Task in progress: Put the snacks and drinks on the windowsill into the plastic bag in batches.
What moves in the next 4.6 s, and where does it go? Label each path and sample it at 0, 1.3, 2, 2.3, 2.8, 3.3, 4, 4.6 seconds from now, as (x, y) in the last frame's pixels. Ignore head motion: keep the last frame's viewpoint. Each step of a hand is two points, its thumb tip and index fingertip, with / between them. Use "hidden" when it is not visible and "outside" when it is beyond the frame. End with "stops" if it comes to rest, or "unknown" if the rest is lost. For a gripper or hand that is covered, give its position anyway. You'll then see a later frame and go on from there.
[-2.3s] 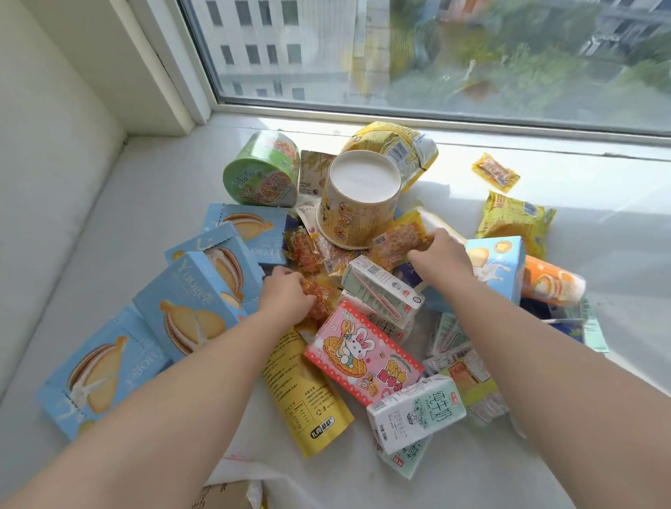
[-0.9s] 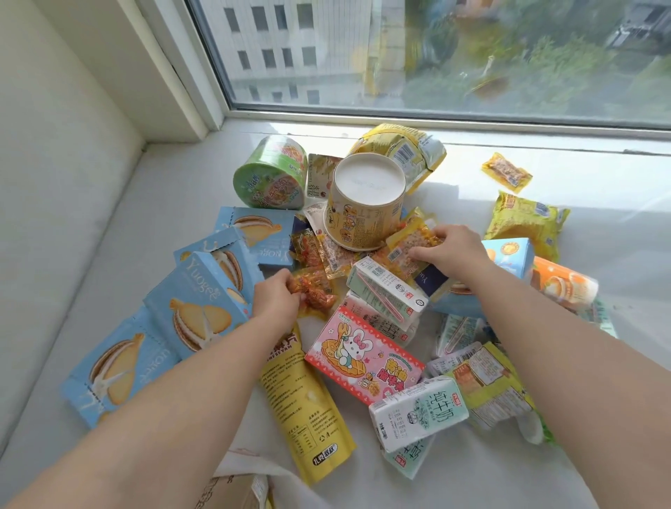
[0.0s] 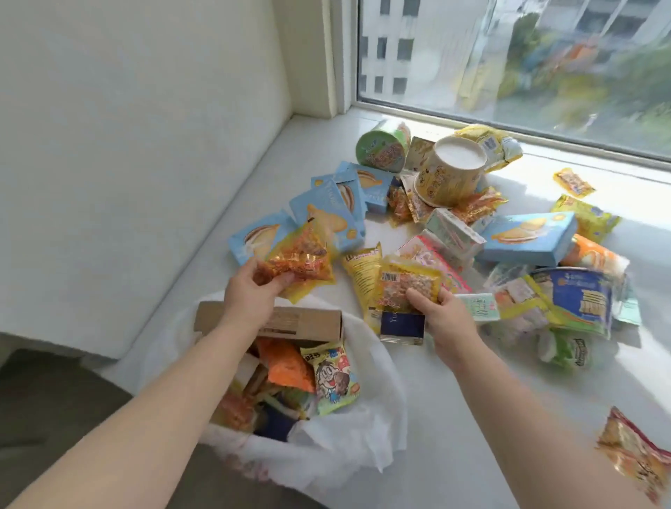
clear yellow-edged packet of red snack: (300, 261) (184, 414) stops
yellow snack packet with navy and white sachet: (406, 294) (312, 424) stops
white plastic bag: (304, 409) (304, 409) (291, 390) (306, 383) (318, 380) (333, 381) (318, 386) (316, 379)
brown cardboard box: (275, 321) (275, 321) (272, 329) (295, 328) (281, 338) (287, 319) (303, 335) (303, 335)
left hand: (290, 274)/(280, 271) (246, 359)/(249, 353) (281, 340)/(298, 304) (304, 341)/(322, 303) (290, 352)/(319, 314) (298, 324)/(327, 290) (257, 292)/(251, 280) (261, 252)/(261, 258)
right hand: (402, 292)/(405, 286) (301, 366)/(322, 364) (409, 355)/(404, 355) (443, 332)/(437, 334) (480, 327)/(475, 326) (515, 338)/(512, 337) (407, 333)/(440, 318) (434, 323)/(426, 329)

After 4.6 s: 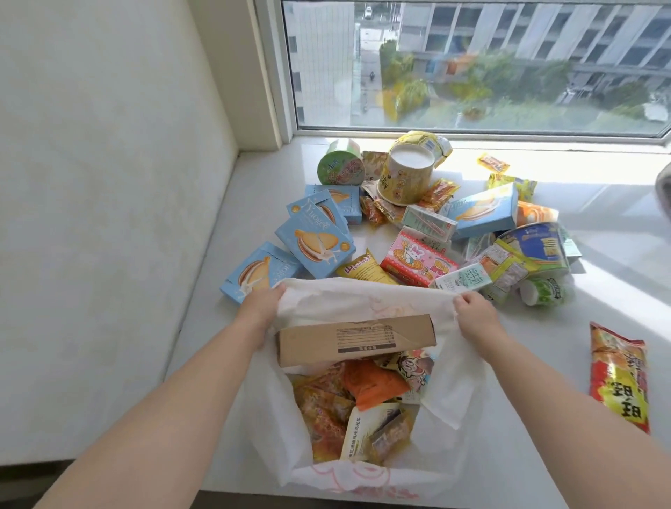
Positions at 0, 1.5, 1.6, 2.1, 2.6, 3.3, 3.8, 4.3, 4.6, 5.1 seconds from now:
yellow-brown snack packets: (372, 210) (372, 210) (372, 210) (372, 210) (383, 210) (381, 216) (381, 198) (360, 274) (348, 349) (346, 387)
orange-red snack packet: (437, 195) (437, 195) (437, 195) (437, 195) (426, 205) (435, 222) (439, 207) (428, 300) (413, 347) (393, 379)
left hand: (283, 281)/(278, 289) (378, 244)/(373, 228) (379, 232)/(372, 217) (377, 211)/(359, 205) (394, 203)/(364, 196) (388, 215)/(373, 215) (391, 194)/(375, 197) (370, 280)/(363, 268) (349, 367)/(352, 354) (336, 398)/(344, 379)
right hand: (457, 296)/(449, 304) (422, 248)/(422, 242) (422, 238)/(423, 232) (426, 202)/(423, 200) (412, 207)/(430, 191) (429, 220)/(437, 205) (430, 201)/(444, 186) (425, 311)/(427, 277) (407, 362)/(406, 330) (403, 418)/(392, 382)

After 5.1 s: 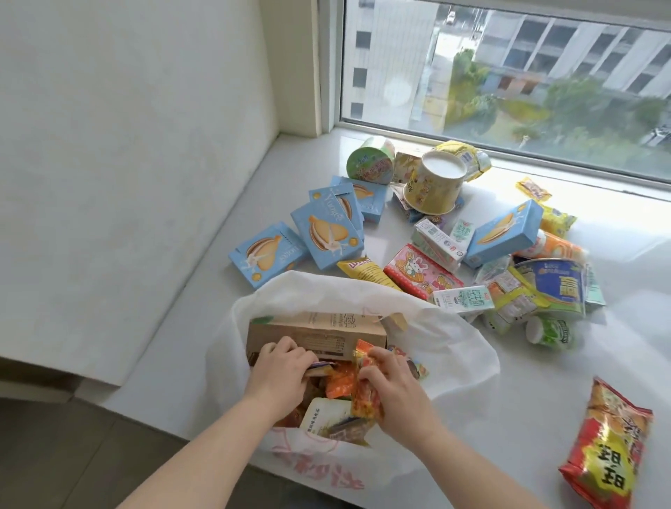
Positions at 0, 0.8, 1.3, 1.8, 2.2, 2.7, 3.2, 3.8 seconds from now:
orange-red snack packet: (368, 380) (384, 399) stops
yellow instant noodle cup: (435, 183) (435, 183) (435, 183) (435, 183) (432, 183) (434, 191) (445, 195) (459, 201)
left hand: (304, 381)/(317, 365) (387, 284)/(396, 274) (400, 218)/(407, 205) (395, 190)/(395, 184) (399, 191)/(408, 180) (408, 193)/(405, 190) (417, 200)/(402, 191) (419, 177)/(411, 177)
right hand: (364, 417)/(360, 379) (429, 301)/(427, 285) (436, 234)/(436, 221) (464, 192)/(464, 191) (442, 145)/(443, 135) (425, 148)/(427, 154) (435, 184)/(448, 161) (454, 188)/(476, 167)

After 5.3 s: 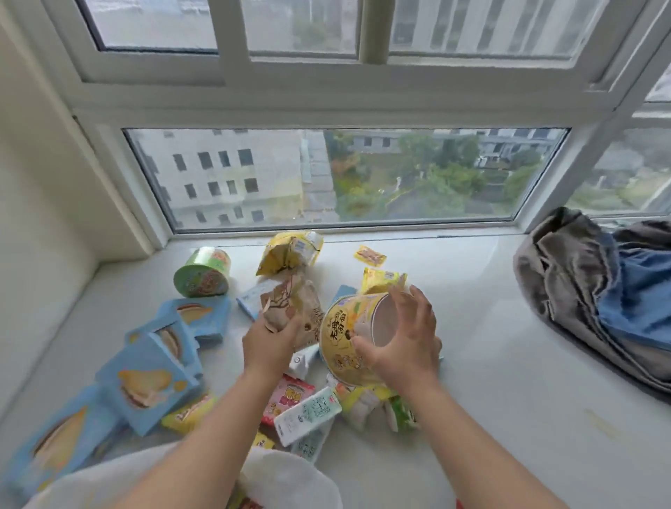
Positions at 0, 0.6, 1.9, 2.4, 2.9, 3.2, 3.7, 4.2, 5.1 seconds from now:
yellow instant noodle cup: (362, 336) outside outside outside stops
beige flat snack sachets: (291, 309) outside outside outside stops
red rice cracker bag: outside outside outside outside outside outside outside (469, 477) (461, 403)
yellow-green and white snack packets: (362, 401) (362, 401) (362, 401) (362, 401) (362, 401) (356, 385) (362, 384) (374, 452) (368, 413)
left hand: (302, 317)/(289, 331) outside outside (248, 508)/(262, 469) (371, 455)/(366, 422) (371, 419)/(361, 382) (377, 397)/(349, 354) (380, 450)/(364, 438) (375, 412)/(372, 396)
right hand: (353, 334)/(386, 283) outside/(239, 442) outside/(145, 498) outside/(293, 473) (435, 474)/(426, 441) (460, 490)/(487, 449) (450, 502)/(485, 495) (453, 472)/(453, 445) (447, 398)/(444, 378)

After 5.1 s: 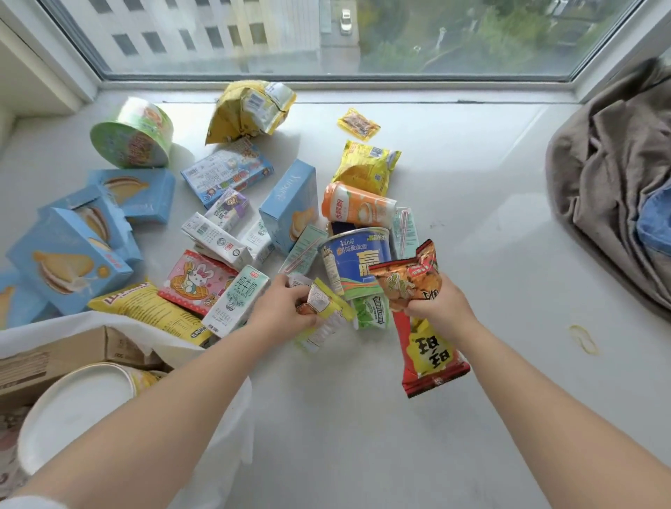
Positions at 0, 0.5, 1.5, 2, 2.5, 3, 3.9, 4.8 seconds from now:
red rice cracker bag: (419, 318) (418, 171) (366, 141) (389, 129) (315, 297) (44, 415) outside (81, 465)
yellow-green and white snack packets: (322, 312) (290, 99) (301, 150) (296, 145) (193, 237) outside outside outside
left hand: (320, 316)/(322, 298) (296, 91)/(288, 90) (303, 138)/(296, 139) (299, 139)/(291, 133) (200, 242)/(181, 230) outside outside (37, 438)/(19, 401)
right hand: (403, 311)/(409, 286) (393, 155)/(420, 148) (347, 141)/(355, 121) (366, 117)/(374, 98) (280, 269)/(288, 241) outside/(68, 331) outside (37, 439)/(48, 406)

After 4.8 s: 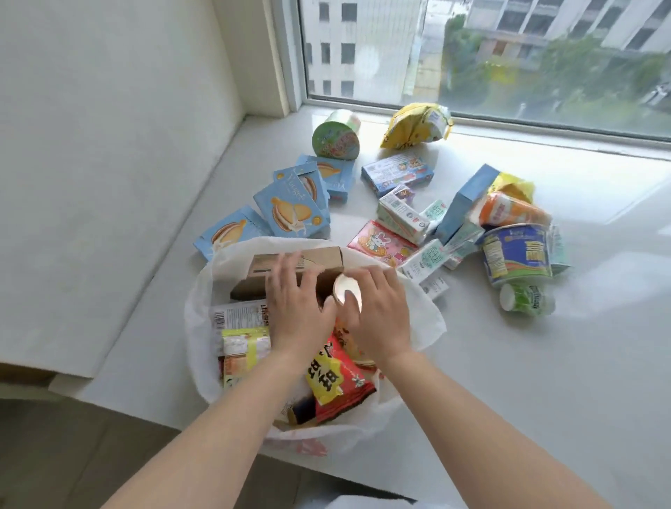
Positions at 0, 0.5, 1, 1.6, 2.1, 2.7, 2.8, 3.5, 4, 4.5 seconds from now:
blue instant noodle cup: (517, 254) (517, 254) (517, 257) (503, 269) (502, 266) (432, 294) (394, 297) (241, 340) (256, 317) (285, 320)
orange milk tea cup: (514, 212) (514, 212) (514, 212) (508, 211) (575, 228) (537, 273) (501, 281) (312, 342) (317, 326) (330, 321)
left hand: (327, 298)/(318, 271) (509, 272)/(507, 245) (538, 280)/(542, 230) (525, 288)/(525, 242) (524, 286)/(523, 241) (460, 340)/(450, 279) (418, 345)/(400, 288) (251, 388)/(215, 337) (259, 359)/(232, 311) (280, 359)/(266, 305)
right hand: (351, 289)/(349, 275) (546, 288)/(534, 288) (573, 254)/(560, 252) (516, 221)/(528, 205) (567, 232)/(565, 247) (554, 293)/(499, 284) (507, 311)/(462, 294) (283, 362)/(309, 339) (296, 345)/(329, 326) (315, 350)/(346, 333)

